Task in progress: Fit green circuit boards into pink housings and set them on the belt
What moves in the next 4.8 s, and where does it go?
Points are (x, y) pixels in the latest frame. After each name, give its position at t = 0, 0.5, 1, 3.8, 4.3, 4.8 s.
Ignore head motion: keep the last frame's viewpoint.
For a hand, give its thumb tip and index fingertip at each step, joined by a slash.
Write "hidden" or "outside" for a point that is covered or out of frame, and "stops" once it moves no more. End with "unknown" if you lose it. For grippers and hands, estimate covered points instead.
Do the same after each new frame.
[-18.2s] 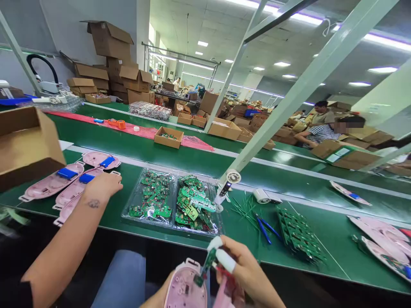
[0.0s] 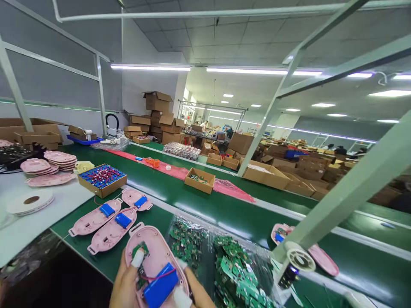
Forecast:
pink housing with blue battery: (156, 269) (214, 196) (262, 230) stops
pink housing with blue battery: (113, 231) (113, 231) (114, 239) outside outside outside
small green circuit board: (140, 258) (212, 192) (255, 221) stops
left hand: (144, 245)/(137, 238) (110, 249)/(109, 242) (107, 256)/(109, 246) unknown

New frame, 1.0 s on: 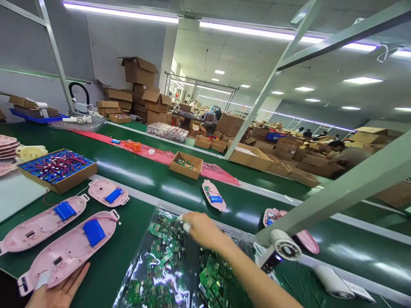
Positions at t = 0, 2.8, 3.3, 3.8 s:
pink housing with blue battery: (72, 249) outside outside outside
right hand: (186, 226)/(181, 224) outside outside outside

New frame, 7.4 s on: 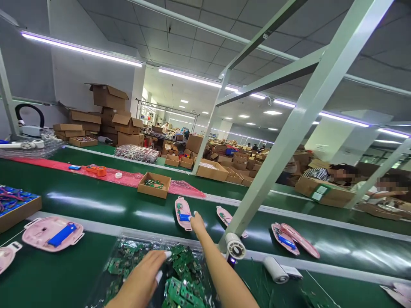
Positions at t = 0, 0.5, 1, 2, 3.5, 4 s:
pink housing with blue battery: (184, 213) (196, 225) stops
small green circuit board: (180, 207) (187, 219) stops
green circuit board panel: hidden (169, 242) outside (120, 306) outside (134, 305)
left hand: (146, 281)/(167, 259) (151, 247)/(157, 237) outside/(130, 298) (119, 299)/(119, 304) outside/(138, 297) (123, 301)/(129, 297)
right hand: (185, 211)/(187, 210) (198, 250)/(193, 253) (160, 302)/(165, 302) (128, 296)/(139, 303) outside (145, 297)/outside

